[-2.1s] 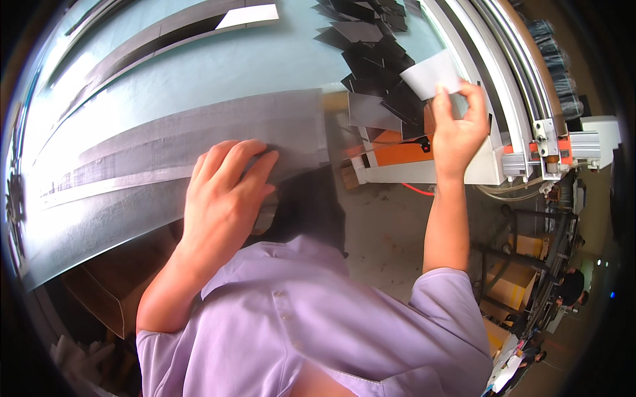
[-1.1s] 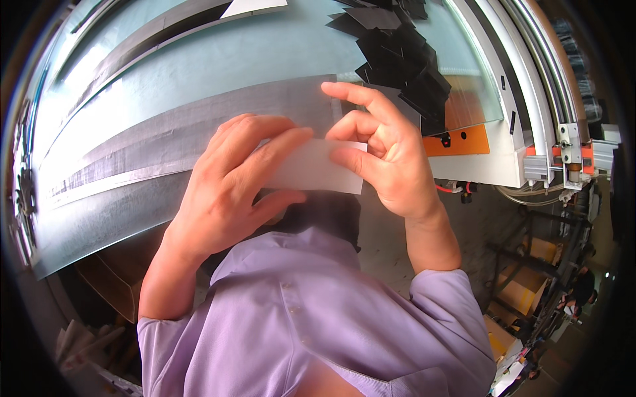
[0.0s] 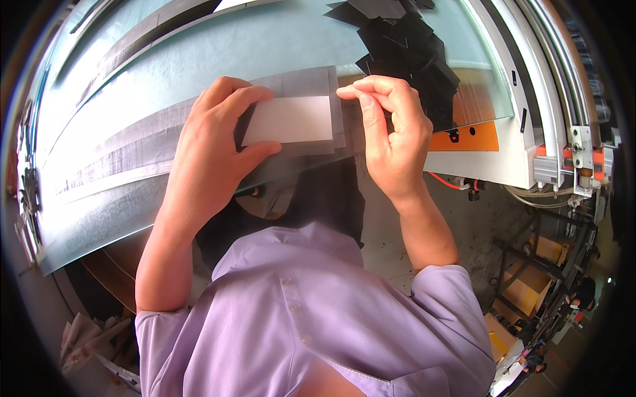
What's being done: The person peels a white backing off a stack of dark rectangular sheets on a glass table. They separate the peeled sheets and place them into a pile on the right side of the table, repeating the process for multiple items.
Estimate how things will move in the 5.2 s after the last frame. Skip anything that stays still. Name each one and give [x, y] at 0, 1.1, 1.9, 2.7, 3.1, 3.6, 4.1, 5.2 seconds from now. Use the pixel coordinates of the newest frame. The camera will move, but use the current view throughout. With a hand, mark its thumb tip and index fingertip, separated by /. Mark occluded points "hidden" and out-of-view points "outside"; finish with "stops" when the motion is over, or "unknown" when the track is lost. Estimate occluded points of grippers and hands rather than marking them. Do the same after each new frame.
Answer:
small white-backed patch: hidden [294, 115] [299, 108] [276, 59] [287, 6] outside stops
long dark strip: [159, 149] [159, 149] [146, 176] [154, 146] [84, 142] [155, 31] stops
small white-backed patch: [394, 100] [394, 100] [394, 100] [394, 100] [394, 100] [394, 100] [394, 100] [407, 123]
right hand: [362, 90]/[358, 88] [283, 168]/[269, 129] [313, 119]/[306, 110] [302, 40]/[290, 35] [346, 8]/outside outside [440, 115]/[442, 84] [443, 121]/[442, 106]

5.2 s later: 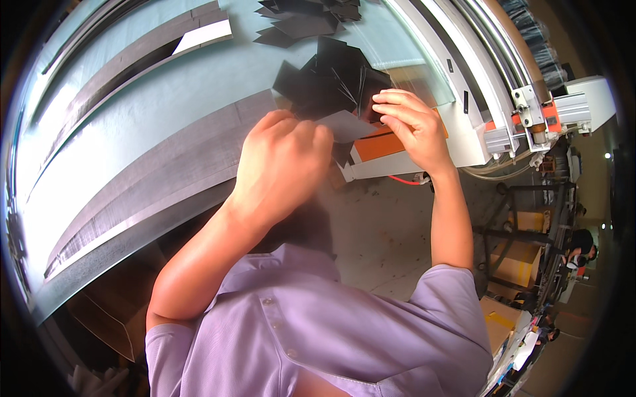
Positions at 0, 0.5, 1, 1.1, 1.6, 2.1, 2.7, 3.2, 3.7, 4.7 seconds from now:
small white-backed patch: [343, 126] [330, 93] [332, 113] [289, 168] [268, 175] [242, 136] [254, 144] [252, 144] [254, 142] [265, 134]
left hand: [313, 145]/[314, 143] [284, 97]/[292, 107] [240, 176]/[241, 147] [229, 200]/[208, 158] [258, 211]/[237, 153] [233, 161]/[222, 115] [238, 173]/[234, 126] [236, 170]/[235, 125] [237, 169]/[237, 123] [184, 191]/[182, 163]
right hand: [381, 120]/[377, 106] [375, 94]/[379, 76] [325, 127]/[324, 110] [303, 170]/[286, 141] [280, 164]/[269, 121] [324, 108]/[327, 102] [320, 107]/[326, 105] [319, 101]/[325, 100] [302, 120]/[296, 119] [242, 206]/[221, 170]

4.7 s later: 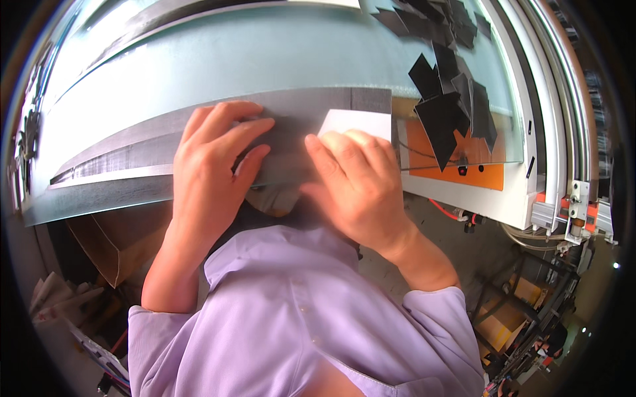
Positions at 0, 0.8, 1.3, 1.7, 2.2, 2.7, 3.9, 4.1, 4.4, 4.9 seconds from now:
small white-backed patch: [358, 125] outside outside outside outside stops
long dark strip: [224, 134] [157, 17] [170, 13] [166, 15] [154, 18] outside [115, 19] stops
stack of dark strips with white patches: [189, 8] [173, 16] [181, 12] [176, 13] [163, 17] outside [117, 21] stops
left hand: [255, 152]/[265, 122] [160, 52]/outside [179, 40]/outside [180, 36]/[184, 1] [159, 16]/[168, 3] [168, 4]/outside [139, 168]/[131, 152] stops
right hand: [313, 189]/[308, 147] [341, 34]/outside [340, 19]/outside [330, 13]/outside outside outside outside outside outside outside

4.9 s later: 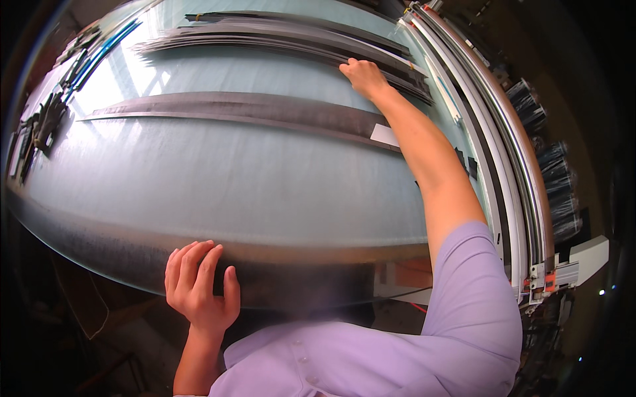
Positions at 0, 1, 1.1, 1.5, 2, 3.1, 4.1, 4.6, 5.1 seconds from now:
bundle of long dark strips: [278, 42] [272, 62] [271, 63] [269, 58] [269, 56] [237, 62] [296, 227] [310, 271] [310, 271]
small white-backed patch: hidden hidden hidden hidden hidden hidden hidden [461, 267] [420, 302]
right hand: [354, 74]/[348, 73] [340, 78]/[342, 68] [342, 75]/[346, 70] [348, 73]/[344, 63] [335, 76]/[346, 65] [378, 97]/[373, 96] [397, 280]/[398, 272] [466, 273]/[472, 270] [425, 307]/[430, 295]

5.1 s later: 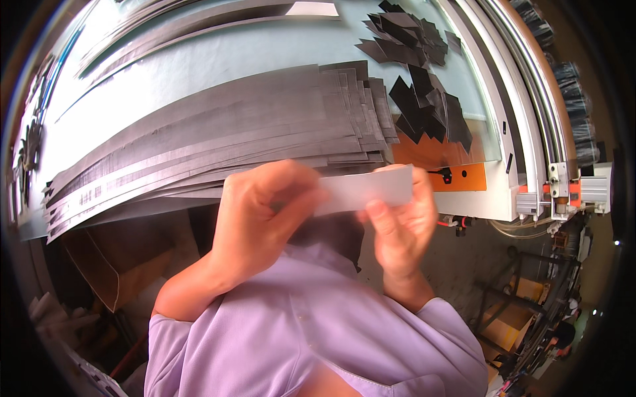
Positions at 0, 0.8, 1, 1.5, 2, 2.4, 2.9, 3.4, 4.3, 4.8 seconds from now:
stack of dark strips with white patches: [189, 27] [189, 27] [189, 27] [189, 27] [189, 27] [189, 27] [189, 27] [189, 27] [189, 27] [205, 52]
small white-backed patch: [366, 190] [309, 128] [283, 119] [281, 123] [284, 122] [286, 119] [288, 111] [302, 111] [316, 19] [296, 44]
long dark strip: [209, 109] [209, 109] [209, 109] [209, 109] [209, 109] [209, 109] [209, 109] [173, 119] [214, 24] [210, 46]
left hand: [317, 199]/[317, 188] [279, 149]/[282, 93] [269, 135]/[266, 92] [265, 136]/[263, 95] [266, 135]/[264, 95] [265, 132]/[263, 93] [226, 149]/[229, 124] [173, 151]/[169, 94] [175, 19]/[180, 13] [154, 80]/[174, 41]
right hand: [372, 195]/[383, 179] [356, 118]/[350, 111] [366, 103]/[366, 94] [364, 106]/[358, 105] [356, 110]/[351, 108] [331, 130]/[324, 110] [270, 143]/[261, 114] [315, 74]/[320, 67] [433, 57]/[431, 55] [451, 125]/[451, 119]

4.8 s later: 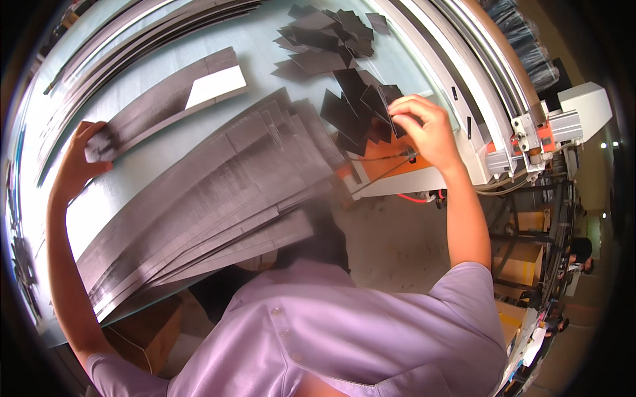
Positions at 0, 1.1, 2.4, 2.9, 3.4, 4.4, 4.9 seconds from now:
stack of dark strips with white patches: [139, 119] [129, 133] stops
small white-backed patch: [217, 86] [213, 100] stops
long dark strip: [139, 116] [128, 130] stops
small white-backed patch: hidden [357, 108] [309, 223] [242, 165] [247, 162] [248, 160] [258, 156]
long dark strip: [189, 179] [189, 179] [189, 179] [189, 179] [189, 179] [189, 179] [156, 210]
left hand: [102, 170]/[105, 126] [273, 273]/[256, 222] [297, 269]/[275, 216] [233, 195]/[217, 154] [235, 188]/[223, 152] [189, 231]/[181, 212] [195, 227]/[183, 207]
right hand: [395, 118]/[393, 112] [381, 141]/[380, 110] [301, 237]/[279, 186] [315, 136]/[313, 128] [313, 139]/[309, 139] [253, 209]/[246, 174] [271, 118]/[261, 107]

